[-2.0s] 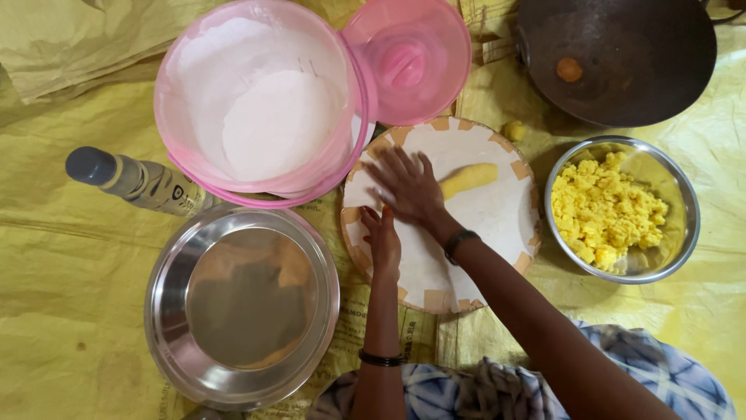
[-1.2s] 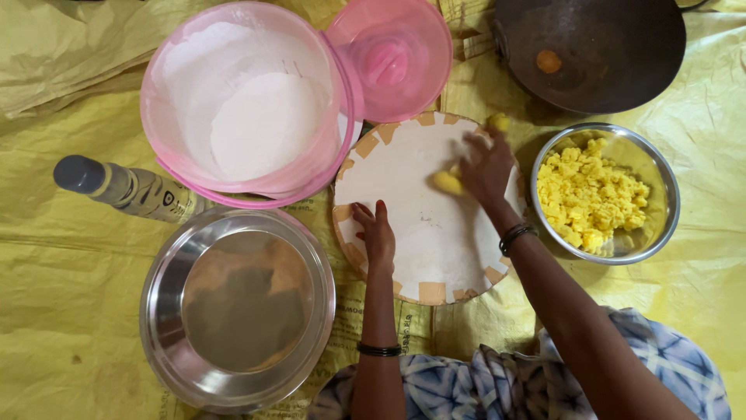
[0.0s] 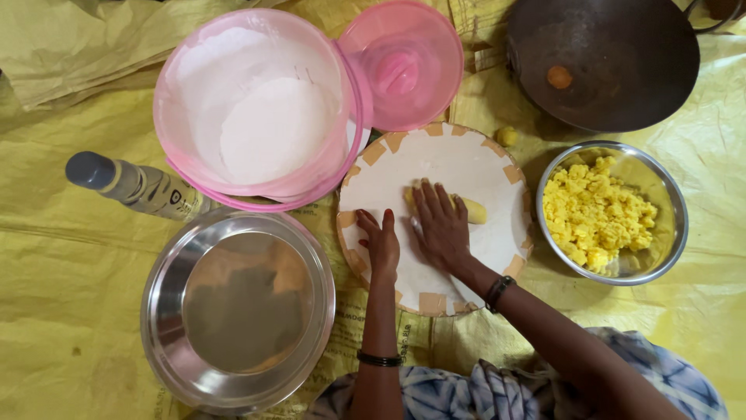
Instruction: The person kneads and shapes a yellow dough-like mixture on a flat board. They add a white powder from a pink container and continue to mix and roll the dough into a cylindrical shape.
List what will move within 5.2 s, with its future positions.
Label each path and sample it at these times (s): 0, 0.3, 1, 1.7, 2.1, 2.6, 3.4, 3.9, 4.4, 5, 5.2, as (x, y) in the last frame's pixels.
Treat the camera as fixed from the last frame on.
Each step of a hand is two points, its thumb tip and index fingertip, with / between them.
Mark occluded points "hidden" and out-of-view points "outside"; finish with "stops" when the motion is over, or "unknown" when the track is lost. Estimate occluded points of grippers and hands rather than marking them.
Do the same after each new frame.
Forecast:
yellow dough roll: (446, 204) (444, 176) (428, 197) (427, 175) (421, 189) (433, 202) (446, 229) (438, 193) (454, 233) (438, 199) (446, 217)
left hand: (387, 211)/(358, 212) (385, 212)/(356, 212) (382, 210)/(358, 210) (382, 209)/(357, 211) (381, 211)/(355, 212) (376, 212)/(358, 210) (376, 210)/(356, 210) (375, 211)/(357, 211) (373, 213)/(357, 211) (358, 209)/(350, 210) (359, 211)/(352, 212)
right hand: (410, 221)/(417, 188) (406, 164)/(416, 133) (386, 218)/(390, 182) (389, 180)/(393, 147) (423, 179)/(428, 150) (443, 199)/(455, 168) (449, 242)/(450, 215) (396, 165)/(404, 132) (423, 252)/(420, 224) (364, 201)/(365, 168) (389, 252)/(373, 225)

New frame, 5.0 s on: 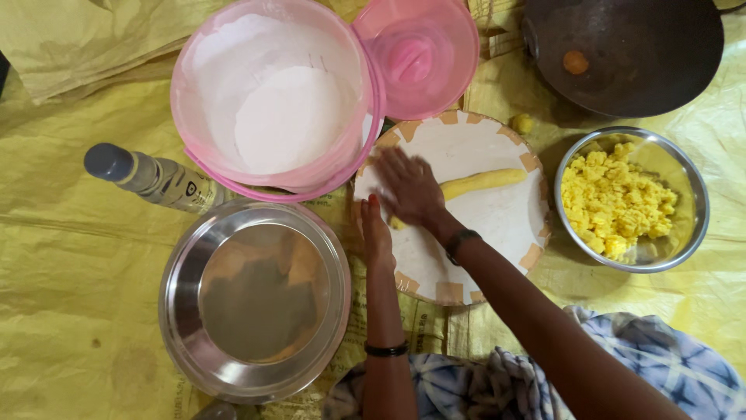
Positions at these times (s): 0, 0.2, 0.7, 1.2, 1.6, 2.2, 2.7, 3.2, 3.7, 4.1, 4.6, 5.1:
yellow dough roll: (452, 189) (460, 206) (455, 194) (459, 215) (459, 200) (470, 221) (464, 186) (471, 193) (441, 201) (436, 216) (438, 221) (471, 181)
left hand: (373, 199)/(364, 200) (373, 201)/(366, 202) (368, 202)/(362, 201) (370, 201)/(362, 204) (370, 200)/(362, 200) (374, 201)/(363, 200) (381, 200)/(362, 196) (414, 218)/(407, 199) (424, 202)/(422, 188) (387, 200)/(381, 195) stops
right hand: (379, 191)/(380, 158) (404, 241)/(388, 214) (380, 195)/(387, 161) (394, 246)/(384, 216) (386, 222)/(381, 189) (430, 233)/(430, 198) (407, 179)/(409, 146) (460, 200)/(452, 171) (457, 185)/(465, 181) (407, 210)/(406, 184) (397, 247)/(411, 202) (466, 157)/(469, 155)

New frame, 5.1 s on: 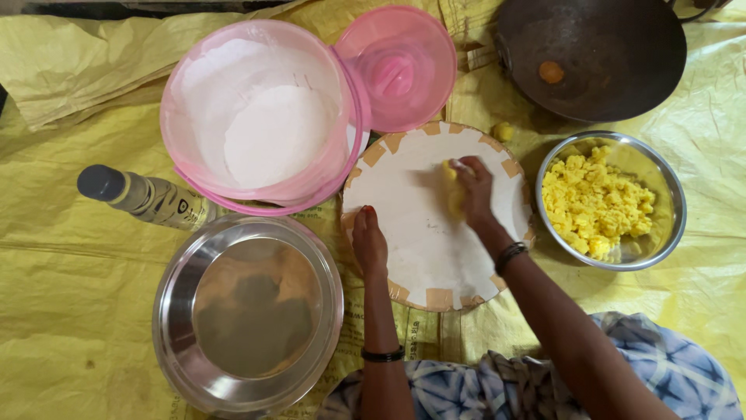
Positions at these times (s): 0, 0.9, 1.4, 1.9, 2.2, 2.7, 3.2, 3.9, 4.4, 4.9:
yellow dough roll: (455, 190) (438, 198) (450, 242) (423, 192) (433, 224) (421, 188) (435, 220) (446, 233) (431, 183) (447, 239)
left hand: (370, 209)/(367, 207) (382, 210)/(370, 203) (387, 214)/(372, 204) (381, 209)/(368, 201) (376, 211)/(367, 203) (373, 209)/(366, 201) (371, 205)/(360, 204) (377, 208)/(360, 204) stops
right hand: (448, 167)/(452, 165) (422, 162)/(426, 143) (432, 260)/(432, 229) (384, 174)/(392, 147) (396, 245)/(394, 215) (377, 178)/(381, 149) (399, 241)/(402, 220) (443, 243)/(436, 226) (410, 153)/(409, 124) (424, 267)/(420, 233)

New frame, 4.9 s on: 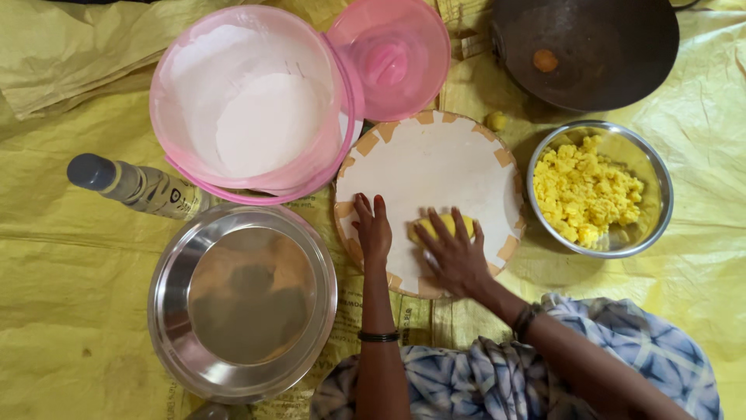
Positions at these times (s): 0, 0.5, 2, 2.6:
yellow dough roll: (444, 228) (433, 180) (437, 224) (431, 202)
right hand: (421, 255)/(417, 222) (397, 143)/(404, 112) (417, 221)/(415, 192) (415, 162)/(417, 134)

